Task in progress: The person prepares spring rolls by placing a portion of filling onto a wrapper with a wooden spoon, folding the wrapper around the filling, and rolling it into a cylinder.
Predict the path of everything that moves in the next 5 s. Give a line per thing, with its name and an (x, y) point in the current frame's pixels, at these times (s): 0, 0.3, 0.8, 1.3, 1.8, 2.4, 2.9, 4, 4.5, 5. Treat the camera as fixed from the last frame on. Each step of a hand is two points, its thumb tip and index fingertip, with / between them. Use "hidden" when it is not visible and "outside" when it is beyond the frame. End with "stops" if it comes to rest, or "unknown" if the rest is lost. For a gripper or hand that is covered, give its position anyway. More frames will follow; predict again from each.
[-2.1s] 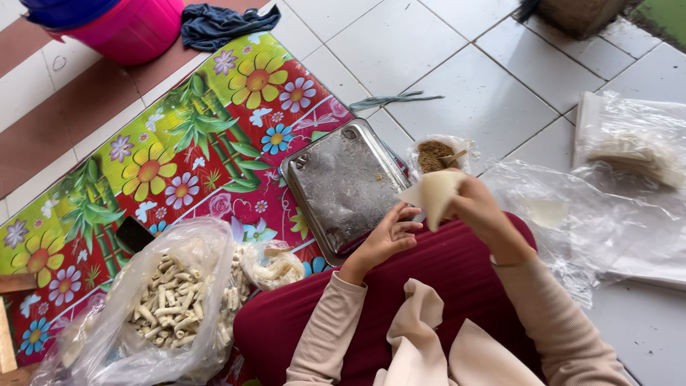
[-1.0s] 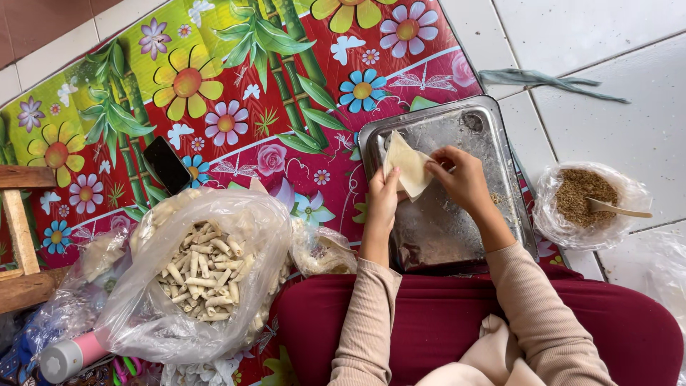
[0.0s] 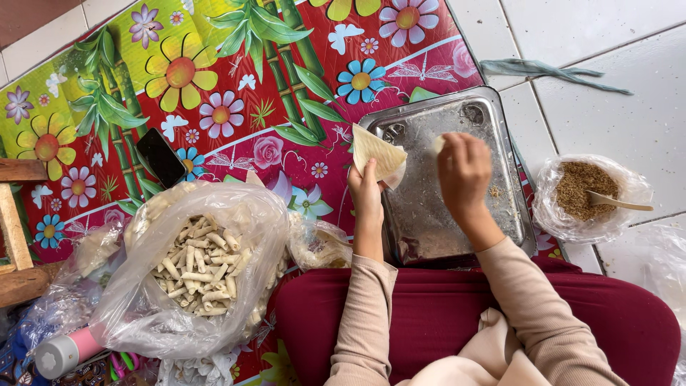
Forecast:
triangular spring roll wrapper: (439, 145) (436, 161) (430, 140) (433, 142) (426, 140) stops
triangular spring roll wrapper: hidden hidden hidden hidden hidden (431, 173) (432, 148) stops
triangular spring roll wrapper: hidden hidden hidden hidden hidden hidden hidden (440, 177) (438, 163) (438, 163)
triangular spring roll wrapper: (377, 155) (372, 155) (372, 155) (374, 162) (411, 176) (373, 170) (391, 171) (387, 171) (406, 173) (417, 173)
left hand: (371, 160)/(372, 150) (366, 160)/(368, 152) (367, 160)/(369, 149) (368, 166)/(370, 154) (392, 174)/(405, 171) (363, 176)/(368, 169) (367, 175)/(378, 169) (371, 173)/(378, 165) (384, 171)/(398, 166) (421, 188)/(413, 167)
right hand: (447, 139)/(449, 133) (416, 182)/(411, 167) (451, 131)/(454, 132) (454, 141)/(457, 130) (423, 181)/(431, 167) (449, 172)/(453, 166) (450, 163)/(467, 146) (461, 183)/(464, 179) (439, 172)/(448, 160) (435, 174)/(438, 164)

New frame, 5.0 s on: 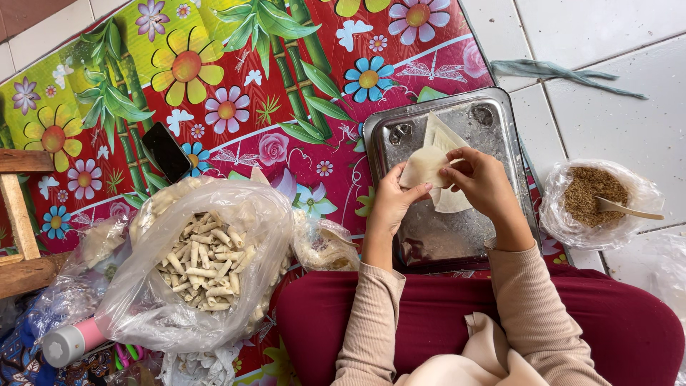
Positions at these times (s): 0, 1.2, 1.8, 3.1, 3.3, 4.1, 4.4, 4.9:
triangular spring roll wrapper: (426, 168) (437, 176) (452, 199) (470, 189) stops
triangular spring roll wrapper: hidden hidden hidden (613, 263) (613, 263) (618, 276) (621, 282) (470, 212)
left hand: (429, 184)/(421, 161) (424, 184)/(414, 148) (443, 198)/(435, 179) (362, 196)/(359, 197) (338, 204)/(340, 209) (396, 182)/(396, 179) (411, 184)/(410, 179) (430, 196)/(426, 190)
right hand: (444, 170)/(448, 159) (468, 167)/(463, 153) (467, 201)/(473, 202) (659, 278)/(648, 267) outside outside (633, 297)/(625, 285) (477, 217)/(475, 218)

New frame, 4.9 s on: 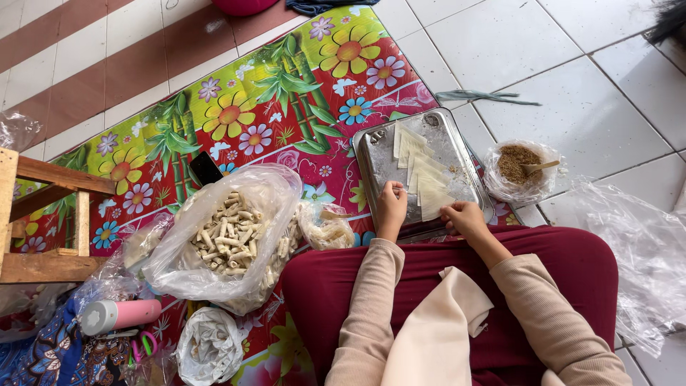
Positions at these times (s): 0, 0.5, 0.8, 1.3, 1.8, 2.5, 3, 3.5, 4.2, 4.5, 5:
small plastic-lined bowl of paste: (327, 227) (327, 227) (327, 227) (327, 227) (334, 213) (350, 196) (352, 198) (352, 199) (347, 196) (345, 194) (344, 191)
left hand: (402, 189)/(399, 186) (422, 197)/(421, 188) (427, 200)/(427, 186) (402, 184)/(399, 173) (309, 196)/(307, 197) (338, 190)/(336, 193) (342, 188)/(334, 183) (338, 182)/(338, 186) (334, 178)/(329, 175) (331, 184)/(325, 177) (344, 198)/(342, 199)
right hand: (443, 208)/(442, 212) (450, 207)/(447, 211) (449, 213)/(444, 214) (435, 200)/(432, 190) (342, 192)/(344, 192) (364, 212)/(358, 208) (364, 208)/(351, 197) (361, 209)/(356, 205) (364, 214)/(360, 210) (364, 206)/(350, 198) (369, 196)/(365, 185)

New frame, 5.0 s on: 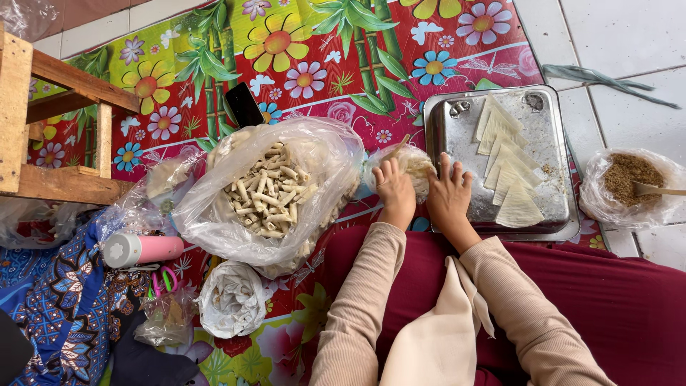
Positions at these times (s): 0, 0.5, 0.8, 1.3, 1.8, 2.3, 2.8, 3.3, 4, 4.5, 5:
small plastic-lined bowl of paste: (403, 172) (402, 177) (403, 177) (406, 178) (411, 184) (413, 186) (412, 192) stops
left hand: (403, 182)/(400, 182) (393, 175)/(389, 168) (391, 162)/(388, 160) (388, 161)/(384, 152) (389, 160)/(385, 151) (386, 161)/(384, 151) (405, 166)/(402, 153) (498, 222)/(502, 204) (491, 222)/(494, 201) stops
right hand: (434, 186)/(433, 172) (425, 192)/(410, 179) (411, 171)/(401, 162) (408, 166)/(406, 165) (425, 173)/(414, 177) (443, 177)/(425, 185) (552, 192)/(519, 181) (543, 213)/(505, 187) (537, 195)/(503, 172) (540, 189)/(499, 171) (538, 183)/(502, 165)

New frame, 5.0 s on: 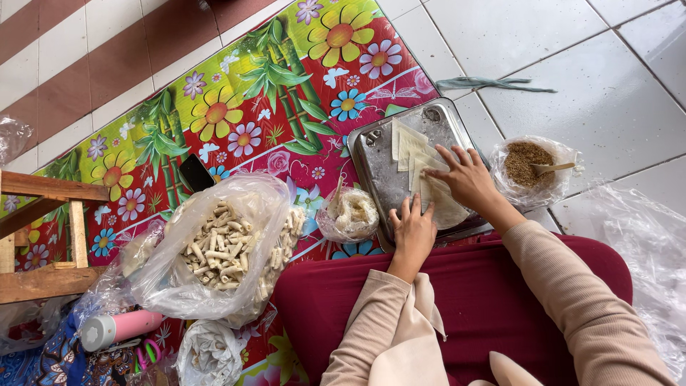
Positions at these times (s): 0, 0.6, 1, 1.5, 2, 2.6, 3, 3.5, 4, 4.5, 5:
left hand: (433, 225)/(432, 204) (433, 225)/(432, 205) (432, 223)/(432, 206) (430, 222)/(431, 209) (425, 208)/(425, 200) (425, 201)/(414, 183) (420, 202)/(414, 186) (416, 197)/(414, 179) (413, 195)/(413, 176) (415, 197)/(413, 179) (417, 195)/(413, 182)
right hand: (459, 178)/(425, 170) (455, 177)/(427, 164) (458, 172)/(425, 156) (444, 169)/(415, 158) (451, 173)/(419, 165) (464, 176)/(425, 175) (450, 171)/(418, 163) (435, 161)/(414, 148) (443, 159)/(418, 143) (444, 153)/(416, 141) (444, 155)/(412, 146)

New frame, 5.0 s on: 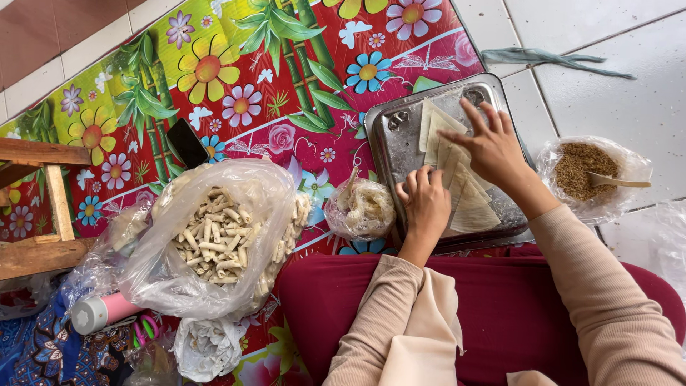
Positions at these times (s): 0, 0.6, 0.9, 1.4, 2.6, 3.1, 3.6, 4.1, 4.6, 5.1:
left hand: (443, 189)/(439, 173) (401, 175)/(390, 169) (319, 190)/(302, 189) (331, 185)/(313, 181) (444, 175)/(430, 149) (440, 175)/(430, 150) (445, 171)/(430, 150) (447, 174)/(427, 152) (450, 177)/(426, 152) (448, 181)/(428, 156)
right hand: (479, 143)/(442, 130) (456, 157)/(426, 150) (387, 213)/(375, 206) (393, 209)/(386, 212) (474, 130)/(444, 107) (461, 119)/(429, 100) (460, 114)/(434, 102) (462, 125)/(433, 113) (463, 115)/(446, 104) (460, 118)/(444, 105)

